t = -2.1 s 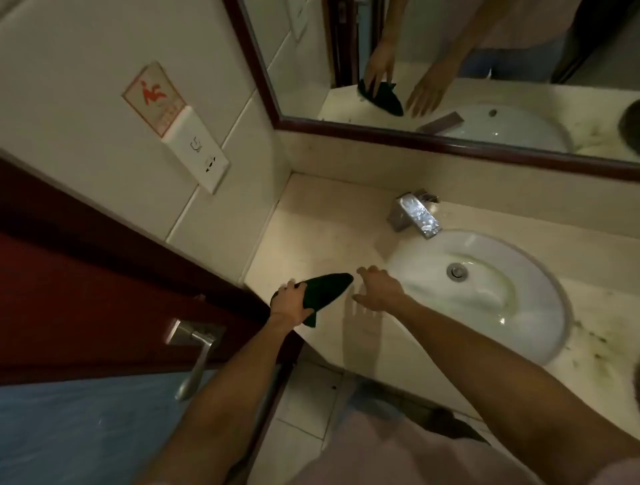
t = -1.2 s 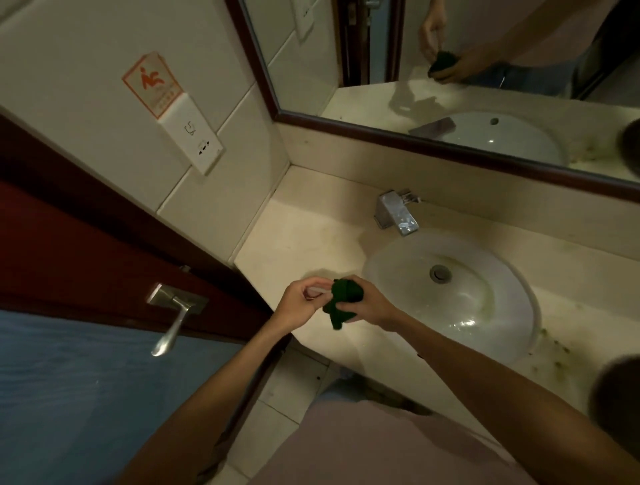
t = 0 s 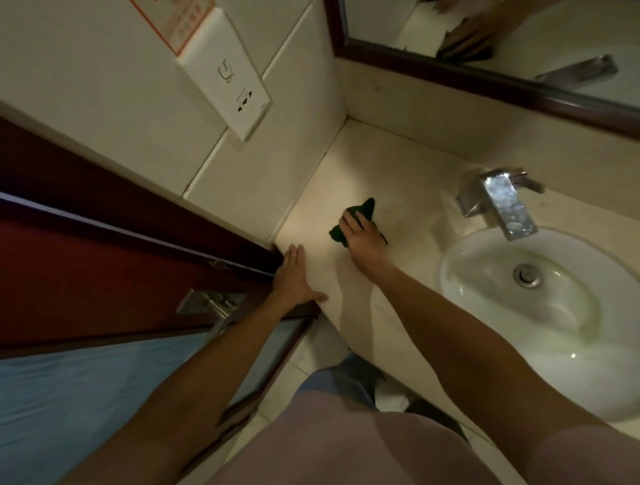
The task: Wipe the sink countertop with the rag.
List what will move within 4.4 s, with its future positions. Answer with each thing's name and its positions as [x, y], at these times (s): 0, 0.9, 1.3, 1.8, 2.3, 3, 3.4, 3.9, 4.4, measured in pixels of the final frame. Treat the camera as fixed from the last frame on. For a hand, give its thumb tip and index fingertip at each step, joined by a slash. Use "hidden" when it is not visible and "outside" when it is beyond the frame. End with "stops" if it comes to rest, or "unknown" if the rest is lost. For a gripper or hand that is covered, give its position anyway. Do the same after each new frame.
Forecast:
dark green rag: [356, 220] [347, 232] [354, 223] [451, 243] [342, 226] [449, 260] [342, 287] [395, 318] [416, 324]
left hand: [331, 299]/[297, 245] [333, 310]/[299, 253] [330, 313]/[302, 254] [330, 314]/[305, 254] [319, 310]/[299, 254] [323, 309]/[319, 262] [301, 293]/[315, 262] [350, 311]/[351, 276] [361, 325]/[361, 286]
right hand: [354, 242]/[344, 218] [350, 253]/[342, 236] [348, 245]/[344, 225] [450, 260]/[443, 239] [326, 245]/[332, 228] [440, 273]/[443, 262] [334, 306]/[331, 295] [392, 348]/[381, 329] [422, 351]/[413, 332]

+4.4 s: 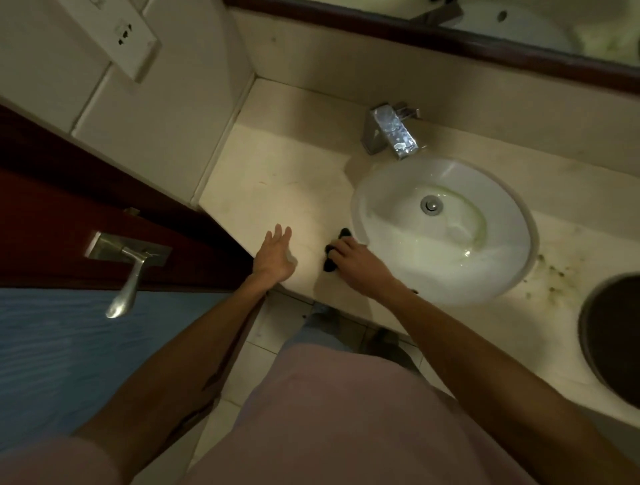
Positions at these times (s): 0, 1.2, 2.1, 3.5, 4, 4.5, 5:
dark green rag: [337, 250] [357, 239] [301, 248] [572, 364] [520, 337] [552, 354] [554, 357]
left hand: [291, 263]/[286, 228] [324, 273]/[313, 243] [280, 256]/[276, 233] [438, 314]/[438, 302] [432, 295]/[436, 303] [568, 322]/[563, 303] [610, 315]/[616, 315]
right hand: [345, 272]/[336, 257] [356, 244]/[354, 226] [306, 263]/[300, 246] [564, 374]/[580, 357] [495, 335]/[508, 316] [531, 359]/[547, 336] [539, 368]/[548, 344]

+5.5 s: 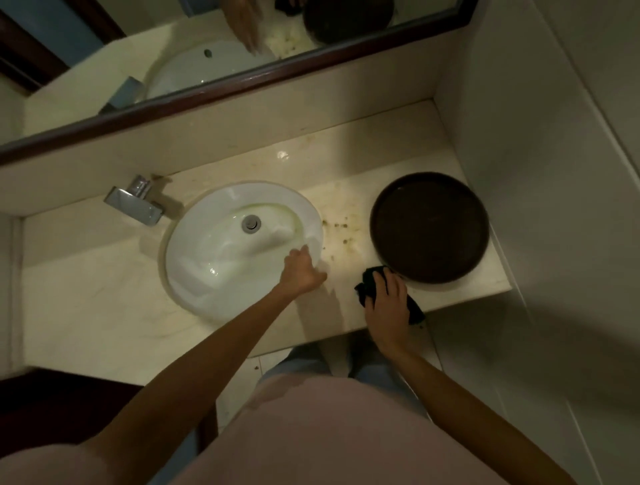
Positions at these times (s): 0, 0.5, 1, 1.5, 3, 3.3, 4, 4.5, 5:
dark green rag: [381, 292] [303, 271] [371, 285] [308, 255] [293, 222] [333, 240] [348, 232] [304, 181] [341, 213]
left hand: [326, 273]/[305, 251] [280, 314]/[284, 303] [274, 317]/[273, 307] [274, 317]/[273, 304] [314, 287]/[314, 266] [312, 286]/[318, 269] [308, 276]/[311, 272] [313, 279]/[315, 259] [311, 256]/[309, 242]
right hand: [369, 300]/[377, 277] [309, 281]/[306, 260] [359, 292]/[373, 275] [303, 266]/[299, 248] [303, 234]/[294, 218] [340, 257]/[340, 236] [342, 258]/[358, 234] [312, 197]/[302, 176] [342, 235]/[343, 211]

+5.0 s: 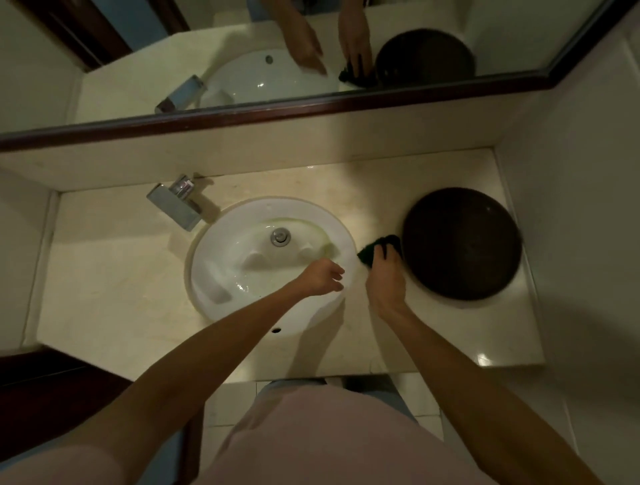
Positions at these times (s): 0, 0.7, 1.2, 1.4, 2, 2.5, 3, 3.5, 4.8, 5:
dark green rag: [379, 250] [339, 199] [373, 190] [376, 189] [281, 194] [331, 175] [253, 186] [257, 199] [204, 263] [160, 288]
left hand: [341, 289]/[341, 273] [348, 301]/[350, 281] [245, 283]/[214, 267] [215, 282]/[175, 275] [202, 275]/[188, 274] [197, 261]/[185, 249] [199, 265]/[183, 247] [191, 270]/[183, 241] [175, 288]/[162, 257] [155, 299]/[140, 280]
right hand: [376, 273]/[381, 248] [335, 221]/[335, 206] [368, 200]/[375, 185] [363, 200]/[376, 184] [278, 199]/[272, 185] [322, 185]/[335, 171] [252, 197]/[250, 181] [263, 210]/[253, 195] [199, 271]/[200, 257] [150, 282]/[156, 272]

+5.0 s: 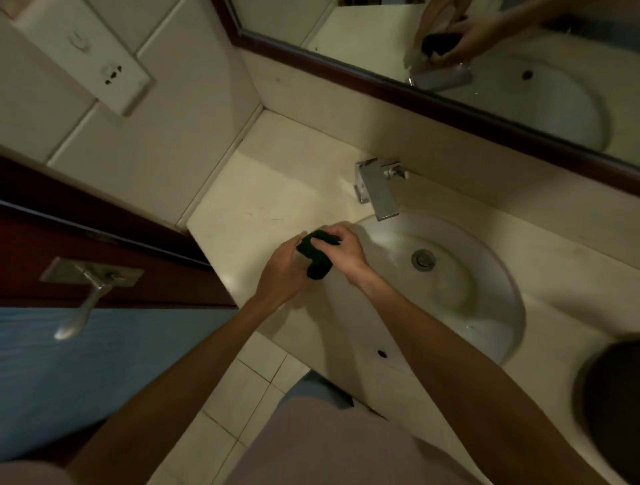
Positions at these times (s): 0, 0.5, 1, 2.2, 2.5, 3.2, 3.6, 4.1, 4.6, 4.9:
dark green rag: [317, 253] [311, 253] [276, 223] [358, 215] [372, 223] [506, 248] [520, 285] [580, 289] [593, 282] [561, 255]
left hand: [309, 262]/[305, 235] [315, 274]/[316, 247] [272, 232]/[274, 207] [362, 220]/[364, 204] [379, 224]/[374, 222] [495, 257]/[505, 242] [531, 289]/[518, 267] [484, 279]/[477, 273] [439, 250]/[440, 216] [436, 248]/[443, 216]
right hand: [313, 243]/[321, 236] [332, 254]/[337, 240] [365, 262]/[368, 248] [423, 304]/[415, 296] [422, 299]/[413, 291] [510, 302]/[506, 291] [506, 298]/[523, 273] [602, 296]/[629, 278] [570, 284]/[610, 273] [551, 266]/[564, 248]

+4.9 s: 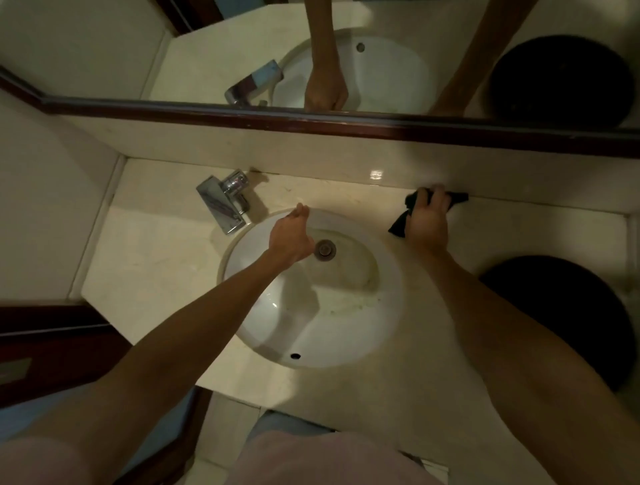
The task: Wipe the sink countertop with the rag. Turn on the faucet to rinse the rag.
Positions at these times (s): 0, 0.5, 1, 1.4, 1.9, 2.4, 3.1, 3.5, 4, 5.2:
dark green rag: [422, 207] [413, 215] [364, 211] [282, 192] [283, 265] [320, 286] [278, 283] [266, 274] [253, 252] [240, 261]
chrome faucet handle: [235, 181] [235, 181] [235, 181] [235, 181] [235, 181] [235, 181] [248, 185] [256, 188] [242, 175] [242, 175]
left hand: [304, 241]/[305, 207] [291, 243]/[289, 217] [243, 269]/[226, 242] [235, 275]/[224, 239] [229, 280]/[222, 241] [230, 264]/[233, 243] [239, 200]/[240, 207] [246, 189]/[256, 194] [203, 245]/[208, 232] [227, 234]/[229, 244]
right hand: [417, 221]/[422, 200] [404, 237]/[412, 212] [344, 215]/[357, 201] [285, 214]/[281, 198] [287, 278]/[279, 263] [310, 272]/[328, 262] [276, 269]/[298, 267] [262, 260]/[281, 256] [257, 231]/[260, 233] [255, 245]/[252, 257]

